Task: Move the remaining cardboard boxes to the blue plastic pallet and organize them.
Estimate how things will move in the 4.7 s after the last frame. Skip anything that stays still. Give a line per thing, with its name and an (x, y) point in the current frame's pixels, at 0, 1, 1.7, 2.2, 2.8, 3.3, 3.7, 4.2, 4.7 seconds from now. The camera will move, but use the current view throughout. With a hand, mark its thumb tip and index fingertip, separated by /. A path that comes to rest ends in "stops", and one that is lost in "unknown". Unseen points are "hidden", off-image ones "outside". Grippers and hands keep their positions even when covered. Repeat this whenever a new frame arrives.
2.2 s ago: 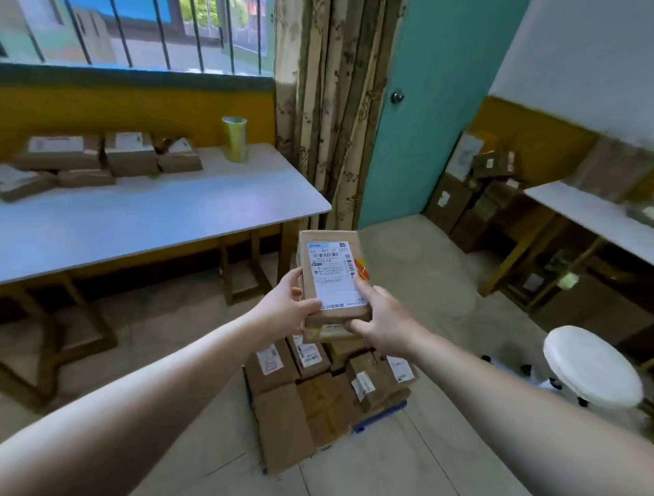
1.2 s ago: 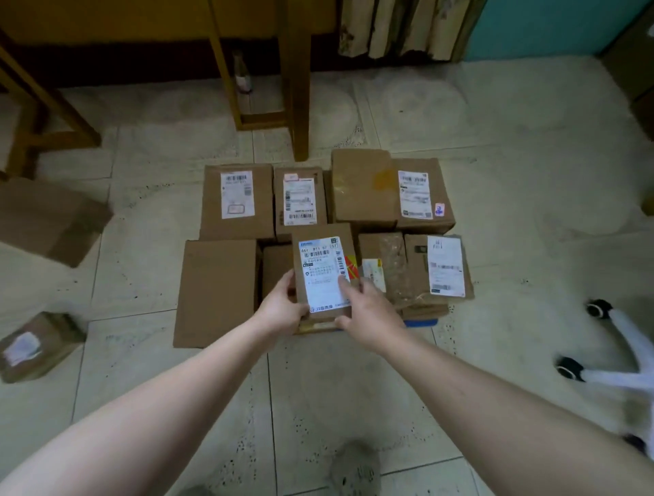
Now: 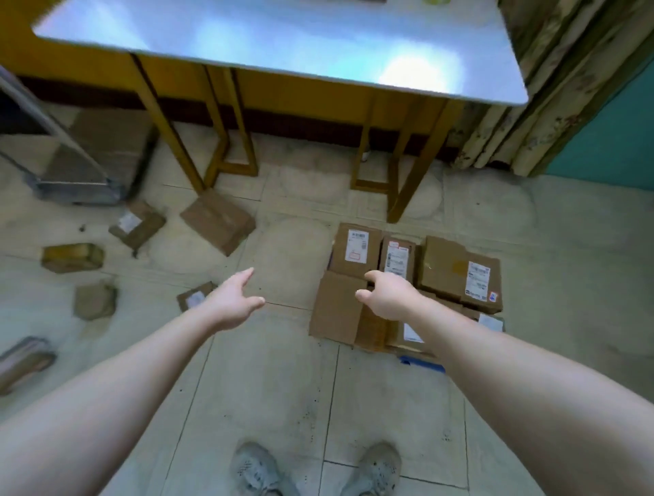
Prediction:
cardboard box with red-and-white tape: (22, 363) (22, 363) (22, 363) (22, 363) (12, 377) outside outside outside (214, 96)
left hand: (264, 297)/(250, 266) outside outside outside outside outside outside outside outside
right hand: (355, 288)/(366, 271) outside outside outside outside outside outside outside outside

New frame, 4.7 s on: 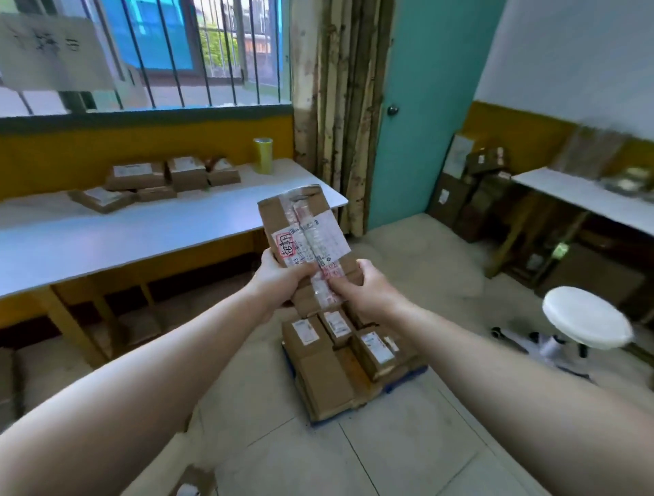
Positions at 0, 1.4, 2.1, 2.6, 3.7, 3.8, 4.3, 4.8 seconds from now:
cardboard box with red-and-white tape: (310, 248) (373, 328) (361, 359) (365, 365) hidden hidden hidden hidden
left hand: (316, 262)/(289, 250) (353, 356)/(339, 336) (343, 399)/(341, 372) (343, 389)/(330, 370) (44, 440)/outside (10, 443)/outside outside outside
right hand: (325, 272)/(341, 264) (388, 334)/(382, 320) (375, 369)/(368, 355) (376, 370)/(370, 357) (182, 341)/(183, 331) (160, 334)/(161, 327) (28, 359)/(31, 350) outside

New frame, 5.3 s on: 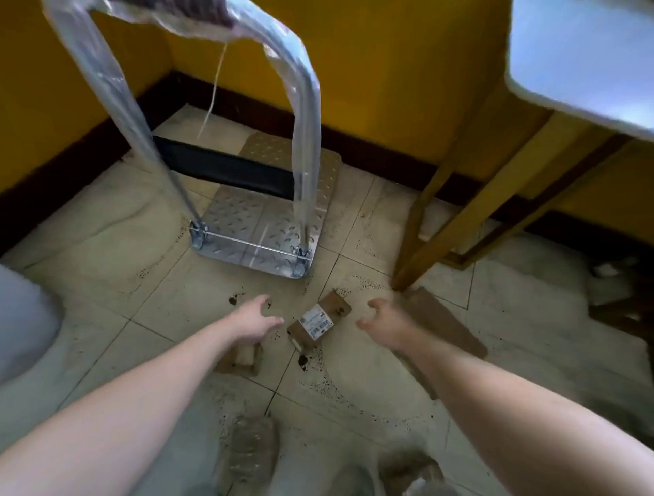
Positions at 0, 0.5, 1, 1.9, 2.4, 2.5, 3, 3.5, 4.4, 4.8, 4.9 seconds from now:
narrow clear-taped cardboard box with white labels: (318, 321) (320, 323) (324, 329) (418, 272) hidden hidden hidden hidden outside outside outside
left hand: (284, 317)/(270, 291) (305, 327)/(298, 316) (302, 344)/(304, 332) (258, 141)/(200, 128) unknown
right hand: (354, 318)/(368, 302) (326, 333)/(330, 332) (330, 339)/(348, 324) outside unknown

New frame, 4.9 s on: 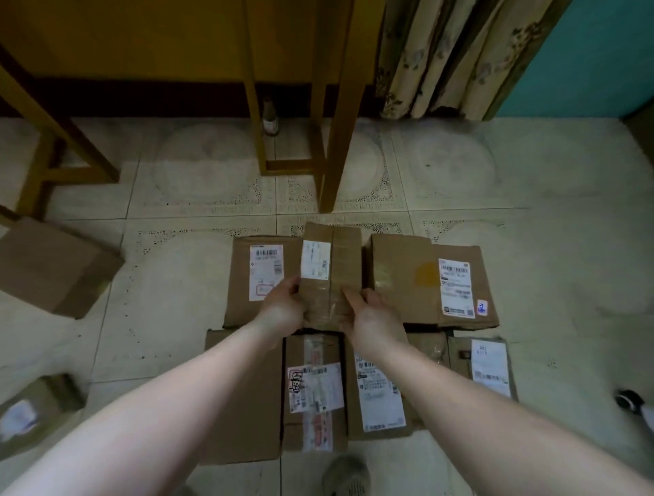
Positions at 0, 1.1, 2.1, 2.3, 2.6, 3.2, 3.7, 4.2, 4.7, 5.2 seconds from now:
left hand: (304, 296)/(312, 277) (86, 340)/(80, 285) unknown
right hand: (344, 318)/(344, 283) (284, 277)/(305, 243) unknown

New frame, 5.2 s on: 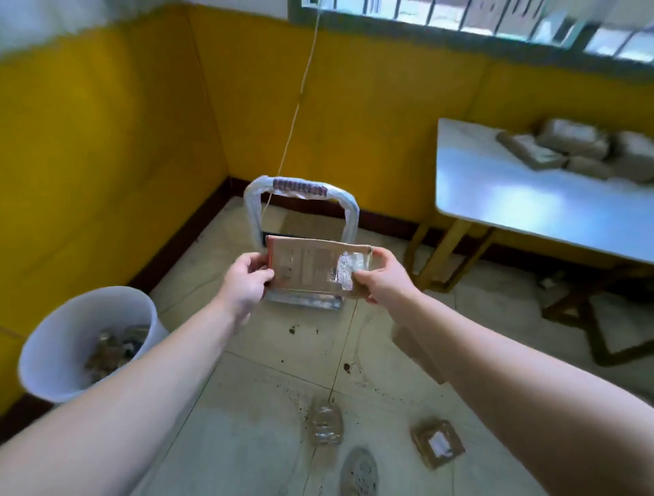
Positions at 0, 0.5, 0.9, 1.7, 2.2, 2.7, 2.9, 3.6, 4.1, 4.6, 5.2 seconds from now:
yellow-sided cardboard box: (318, 267) (478, 260) outside outside outside outside outside outside outside outside outside
left hand: (268, 274)/(271, 260) (434, 266)/(423, 233) outside unknown
right hand: (351, 267)/(365, 250) (612, 338)/(648, 323) unknown

